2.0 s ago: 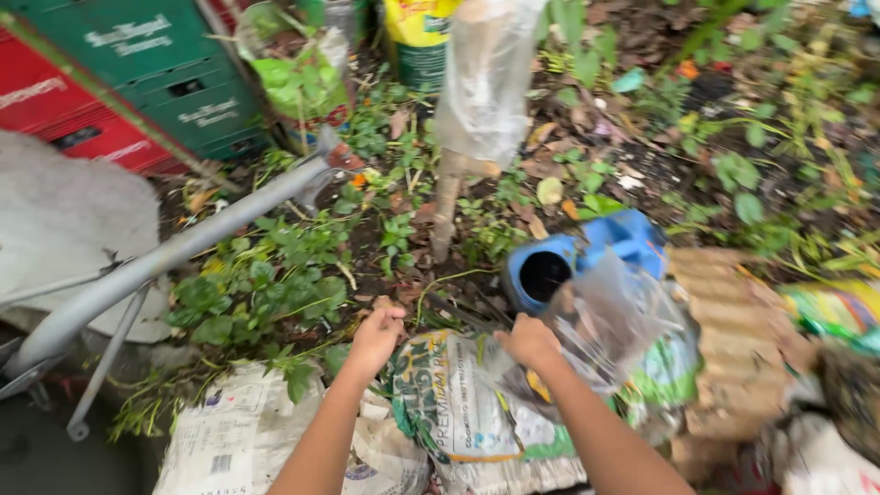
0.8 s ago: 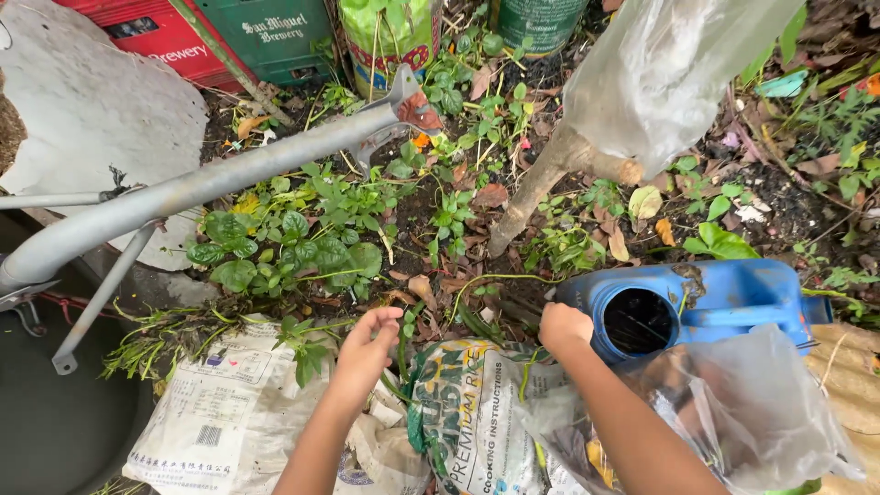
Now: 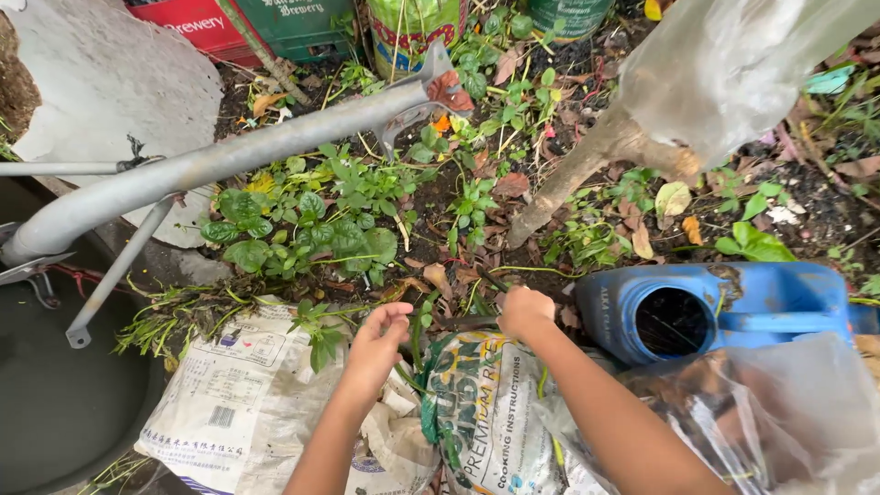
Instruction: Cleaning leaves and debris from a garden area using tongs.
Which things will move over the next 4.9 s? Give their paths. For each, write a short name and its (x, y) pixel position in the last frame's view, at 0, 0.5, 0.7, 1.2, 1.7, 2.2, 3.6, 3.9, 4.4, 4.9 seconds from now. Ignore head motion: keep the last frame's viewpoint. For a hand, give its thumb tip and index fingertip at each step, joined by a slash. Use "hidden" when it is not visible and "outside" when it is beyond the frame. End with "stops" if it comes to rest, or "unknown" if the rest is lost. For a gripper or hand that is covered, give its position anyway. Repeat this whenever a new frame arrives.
metal tongs: (477, 316) (461, 305) (466, 303) (473, 308) (479, 330) (489, 309) outside outside outside outside
clear plastic bag of dead leaves: (763, 419) (763, 419) (763, 419) (763, 419) (763, 419) (763, 419) (763, 419) (746, 429) (726, 431) (696, 419)
small clump of dark dead leaves: hidden hidden hidden hidden (433, 332) (432, 296) outside outside outside outside
left hand: (404, 321)/(410, 311) (386, 341)/(392, 330) (392, 335)/(397, 325) (399, 329)/(406, 318) (396, 332)/(403, 322) (382, 330)/(390, 319) (855, 368)/(840, 347) outside outside (818, 403)/(801, 315)
right hand: (501, 323)/(509, 309) (490, 315)/(489, 311) (497, 312)/(496, 313) (508, 320)/(507, 314) (509, 343)/(523, 335) (529, 329)/(542, 324) outside outside outside outside

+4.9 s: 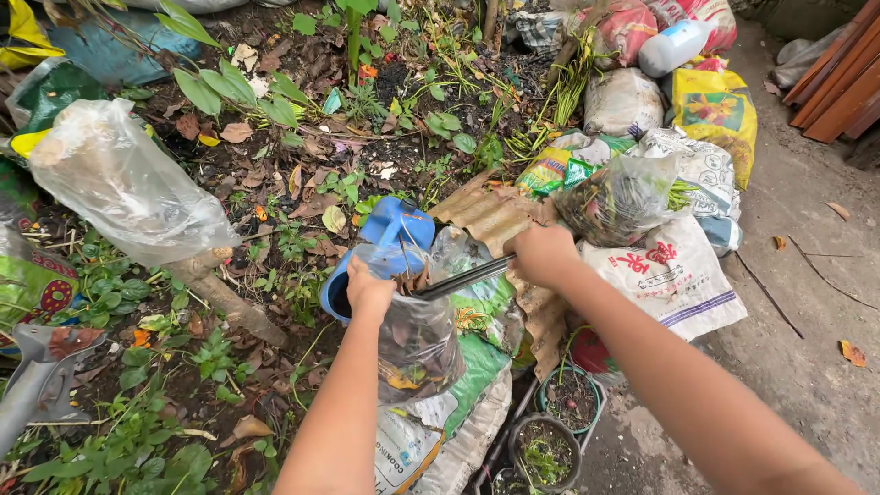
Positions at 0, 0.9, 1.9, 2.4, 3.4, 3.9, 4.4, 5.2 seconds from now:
metal tongs: (465, 279) (422, 287) (347, 246) (281, 379) hidden hidden (253, 373) (332, 323)
clear plastic bag of dead leaves: (413, 330) (410, 331) (397, 299) stops
clump of tan dead leaves: hidden hidden hidden hidden hidden (221, 414) (206, 385) (257, 346)
left hand: (393, 284)/(354, 256) (401, 320)/(364, 280) (347, 331)/(319, 310) (224, 442)/(204, 428) (218, 481)/(201, 469) (226, 469)/(211, 456) (230, 450)/(219, 436) (269, 387)/(264, 372)
right hand: (513, 267)/(511, 259) (444, 250)/(442, 249) (412, 234)/(414, 205) (307, 355)/(294, 334) (254, 350)/(250, 343) (256, 349)/(258, 348) (283, 354)/(278, 353) (375, 306)/(379, 296)

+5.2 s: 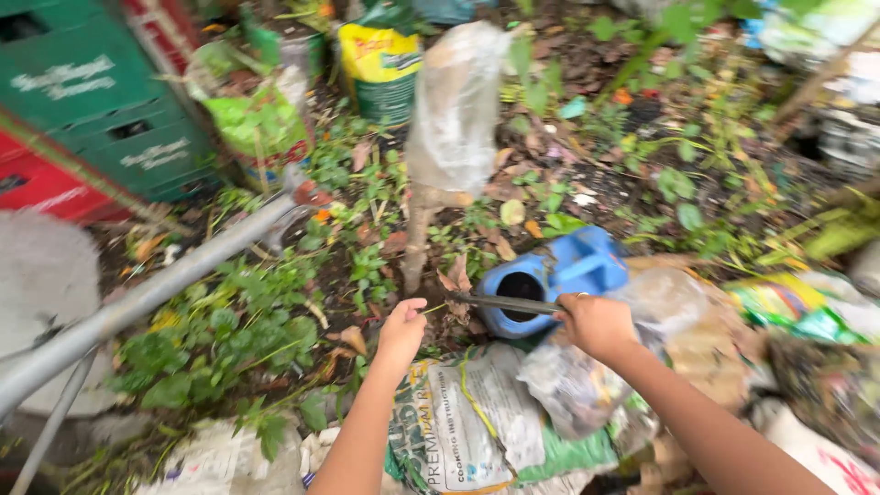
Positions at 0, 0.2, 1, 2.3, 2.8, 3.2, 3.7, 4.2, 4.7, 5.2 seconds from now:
metal tongs: (506, 302) (568, 304) (841, 315) (769, 360) (679, 402) (625, 389) (682, 354) (645, 295) (627, 252) (653, 203)
clear plastic bag of dead leaves: (598, 360) (598, 360) (635, 360) (610, 389) (591, 396) (585, 411) (576, 415) (564, 375) (554, 377) (592, 344)
clump of tan dead leaves: (457, 282) (522, 269) (861, 241) (737, 312) (663, 386) hidden hidden hidden hidden hidden
left hand: (423, 318)/(423, 304) (476, 308)/(478, 292) (685, 301)/(690, 290) (632, 328)/(646, 338) (575, 345)/(591, 358) (555, 357)/(574, 371) (547, 356)/(560, 366) (538, 345)/(516, 299) (558, 327)/(542, 325) (555, 305)/(544, 307)
right hand: (555, 314)/(562, 308) (627, 331)/(634, 327) outside (874, 413)/(878, 409) (725, 408)/(722, 395) (655, 396)/(655, 380) (764, 345)/(761, 318) (689, 332)/(673, 359) (608, 332)/(618, 334) (633, 296)/(653, 301)

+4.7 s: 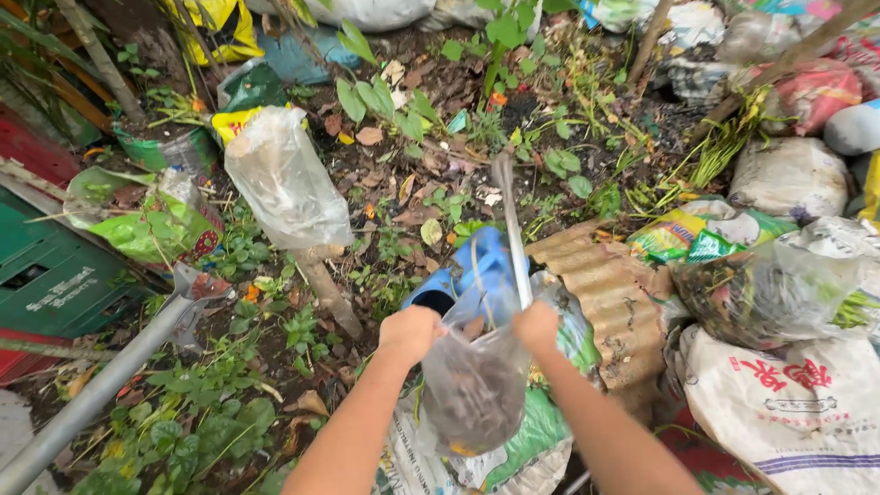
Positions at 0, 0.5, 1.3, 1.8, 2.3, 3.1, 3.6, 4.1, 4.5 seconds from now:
metal tongs: (514, 237) (511, 190) (545, 238) (481, 237) (398, 256) (244, 343) (327, 397) (355, 382) (372, 372)
clear plastic bag of dead leaves: (474, 374) (495, 334) (510, 330) (465, 344) (463, 355) stops
left hand: (445, 332)/(433, 334) (445, 311)/(439, 314) (465, 299)/(469, 302) (422, 303)/(416, 288) (387, 319)/(377, 309) (306, 395)/(304, 383) (272, 439)/(274, 432) (249, 484)/(248, 472) (269, 469)/(270, 458)
right hand: (520, 314)/(530, 313) (520, 277)/(541, 275) (553, 305)/(587, 323) (504, 311)/(534, 307) (460, 291)/(484, 264) (315, 354)/(351, 328) (359, 404)/(370, 373) (383, 362)/(386, 361) (383, 365)/(384, 356)

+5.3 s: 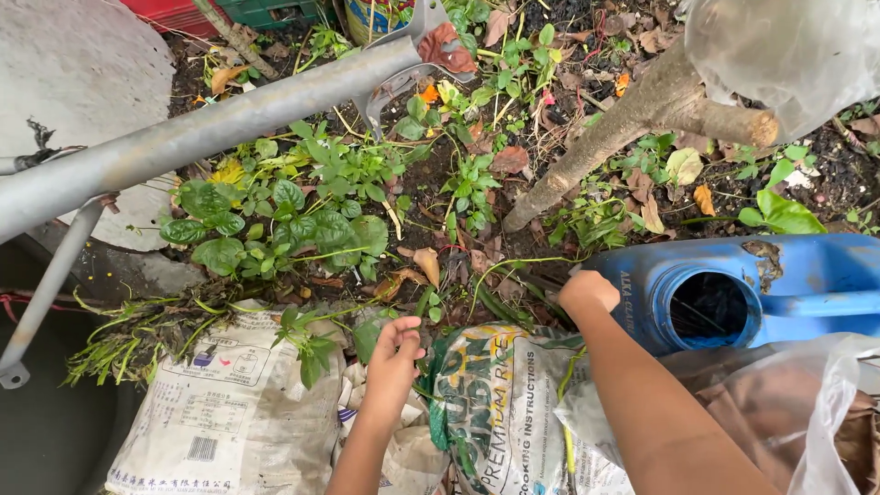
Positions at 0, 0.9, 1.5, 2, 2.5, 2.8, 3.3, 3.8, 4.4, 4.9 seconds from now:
metal tongs: (547, 298) (572, 283) (866, 351) hidden hidden hidden hidden (588, 325) hidden hidden
clear plastic bag of dead leaves: (770, 419) (770, 419) (770, 419) (796, 440) (766, 413) (795, 436) (779, 426) stops
small bunch of brown leaves: hidden (541, 273) (623, 254) outside outside outside hidden hidden hidden hidden
left hand: (415, 338)/(417, 324) (436, 353)/(439, 338) (578, 342)/(581, 322) outside (835, 396)/(830, 328) outside (732, 359)/(729, 314) (494, 328)/(497, 305) (447, 291)/(452, 272) (440, 294)/(446, 277)
right hand: (572, 291)/(578, 289) (619, 278)/(623, 272) outside unknown

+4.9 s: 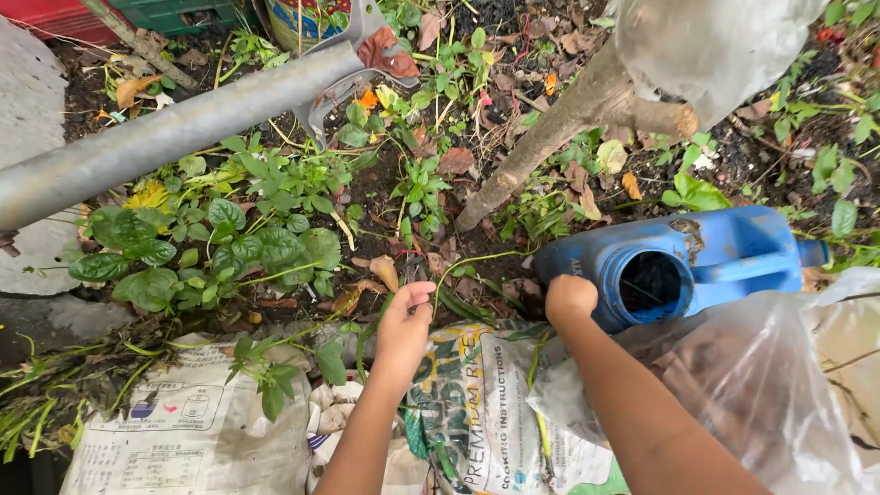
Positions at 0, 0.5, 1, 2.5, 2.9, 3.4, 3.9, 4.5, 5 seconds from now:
metal tongs: hidden (556, 283) (787, 277) outside hidden (661, 348) hidden hidden hidden
clear plastic bag of dead leaves: (749, 392) (749, 392) (749, 392) (785, 408) (828, 429) (849, 420) stops
small bunch of brown leaves: hidden (519, 289) (555, 240) outside outside stops
left hand: (428, 308)/(431, 289) (449, 314)/(454, 291) (523, 301)/(527, 283) (846, 363)/(817, 318) (876, 342)/(864, 300) (558, 318)/(557, 294) (461, 292)/(467, 276) (462, 303)/(467, 285) (478, 319)/(482, 301)
right hand: (562, 296)/(562, 298) (596, 272)/(597, 261) outside unknown

